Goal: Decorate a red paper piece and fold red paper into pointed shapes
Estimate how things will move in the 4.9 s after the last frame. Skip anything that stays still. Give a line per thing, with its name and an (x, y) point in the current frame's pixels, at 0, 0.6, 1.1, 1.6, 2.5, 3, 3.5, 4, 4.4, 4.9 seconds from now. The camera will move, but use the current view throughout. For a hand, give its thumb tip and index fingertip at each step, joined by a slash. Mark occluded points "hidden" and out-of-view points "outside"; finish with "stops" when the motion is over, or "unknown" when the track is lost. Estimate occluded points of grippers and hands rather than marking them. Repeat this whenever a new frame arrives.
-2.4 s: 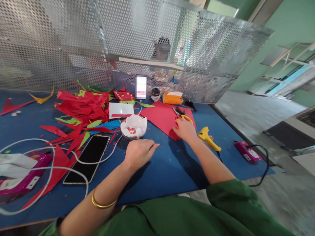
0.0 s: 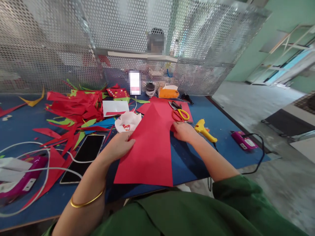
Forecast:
red paper sheet: (146, 136) (118, 112) (123, 114) (151, 128) (172, 138) (162, 171) (163, 170) (164, 164) (163, 168) (162, 170)
right hand: (175, 132)/(174, 129) (179, 118)/(176, 118) (173, 119)/(173, 116) (170, 120)/(164, 114) (205, 133)/(208, 130) (185, 165)/(179, 162) (190, 177)/(184, 176) (192, 176)/(188, 176) (191, 177)/(186, 176) (189, 176)/(185, 176)

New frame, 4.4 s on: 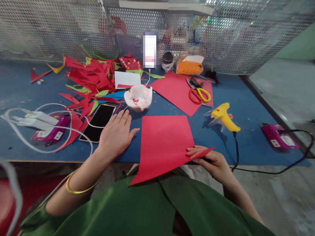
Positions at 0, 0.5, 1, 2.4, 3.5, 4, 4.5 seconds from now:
red paper sheet: (165, 146) (164, 147) (165, 144) (167, 131) stops
left hand: (144, 132)/(138, 118) (180, 145)/(184, 131) (176, 147)/(183, 133) (146, 127)/(143, 131) (143, 123)/(140, 129) stops
right hand: (194, 158)/(188, 156) (192, 158)/(187, 157) (190, 157)/(186, 155) (187, 126)/(190, 132) (185, 126)/(192, 124) stops

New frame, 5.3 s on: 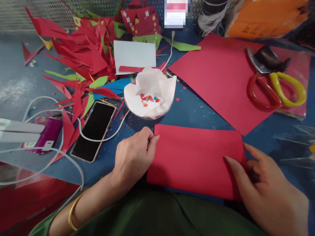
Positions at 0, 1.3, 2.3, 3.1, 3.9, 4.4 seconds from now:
red paper sheet: (194, 159) (193, 156) (202, 165) (194, 164) (196, 160) (197, 165)
left hand: (155, 137)/(149, 145) (178, 141)/(169, 139) (205, 143)/(228, 141) (215, 163)/(229, 145) (211, 159)/(228, 145) (213, 162)/(229, 147)
right hand: (230, 158)/(239, 147) (231, 154)/(238, 140) (245, 159)/(243, 141) (248, 158)/(245, 143) (182, 210)/(186, 177) (141, 213)/(141, 176)

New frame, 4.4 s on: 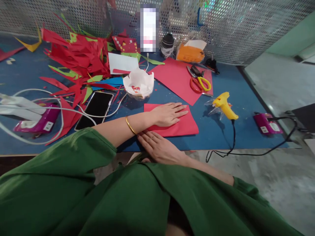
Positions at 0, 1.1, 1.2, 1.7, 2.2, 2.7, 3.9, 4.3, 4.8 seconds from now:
red paper sheet: (171, 121) (163, 122) (162, 124) (166, 122) (168, 123) (169, 122) (164, 121) (167, 120) (170, 121)
left hand: (179, 120)/(186, 113) (177, 120)/(182, 112) (178, 123)/(182, 112) (177, 123)/(184, 113) (178, 122)/(183, 113) (178, 122)/(184, 113) (174, 122)/(176, 108) (174, 136)/(171, 120) (173, 147)/(167, 122)
right hand: (140, 161)/(137, 137) (169, 127)/(180, 106) (167, 132)/(179, 109) (164, 155)/(172, 130) (148, 158)/(144, 139) (150, 159)/(143, 142) (166, 127)/(176, 106) (171, 122)/(180, 106) (164, 146)/(170, 118)

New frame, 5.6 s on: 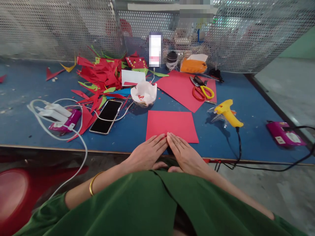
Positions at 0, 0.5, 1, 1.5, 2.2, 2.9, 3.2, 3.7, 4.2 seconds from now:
red paper sheet: (171, 126) (171, 126) (173, 108) (173, 98) (184, 96) (178, 115) (171, 127) (171, 120) (173, 118)
left hand: (168, 165)/(168, 141) (151, 153)/(156, 145) (168, 107)/(168, 108) (160, 90)/(160, 94) (153, 83)/(154, 88) (164, 103)/(164, 102) (159, 113)/(164, 105) (162, 132)/(167, 132) (164, 123)/(160, 128)
right hand: (164, 169)/(167, 136) (183, 156)/(184, 136) (179, 108)/(178, 109) (188, 88)/(188, 96) (203, 91)/(204, 85) (207, 119)/(195, 110) (193, 136)/(180, 128) (195, 135)/(189, 132) (197, 135)/(195, 134)

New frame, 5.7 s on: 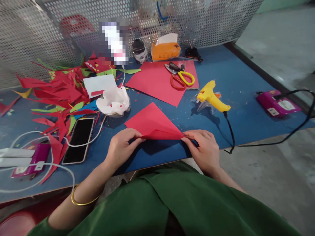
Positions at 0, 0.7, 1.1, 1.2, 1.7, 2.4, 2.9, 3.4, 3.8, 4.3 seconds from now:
left hand: (144, 138)/(143, 140) (143, 134)/(141, 138) (144, 133)/(141, 136) (144, 133)/(141, 136) (144, 131)/(141, 135) (155, 128)/(149, 123) (161, 129)/(156, 132) (159, 122)/(151, 130) (158, 121)/(153, 125) (157, 119)/(154, 122)
right hand: (184, 137)/(183, 135) (184, 135)/(185, 132) (183, 135)/(187, 130) (183, 135)/(188, 129) (185, 135)/(188, 128) (188, 135)/(187, 129) (192, 137)/(191, 134) (187, 136)/(188, 139) stops

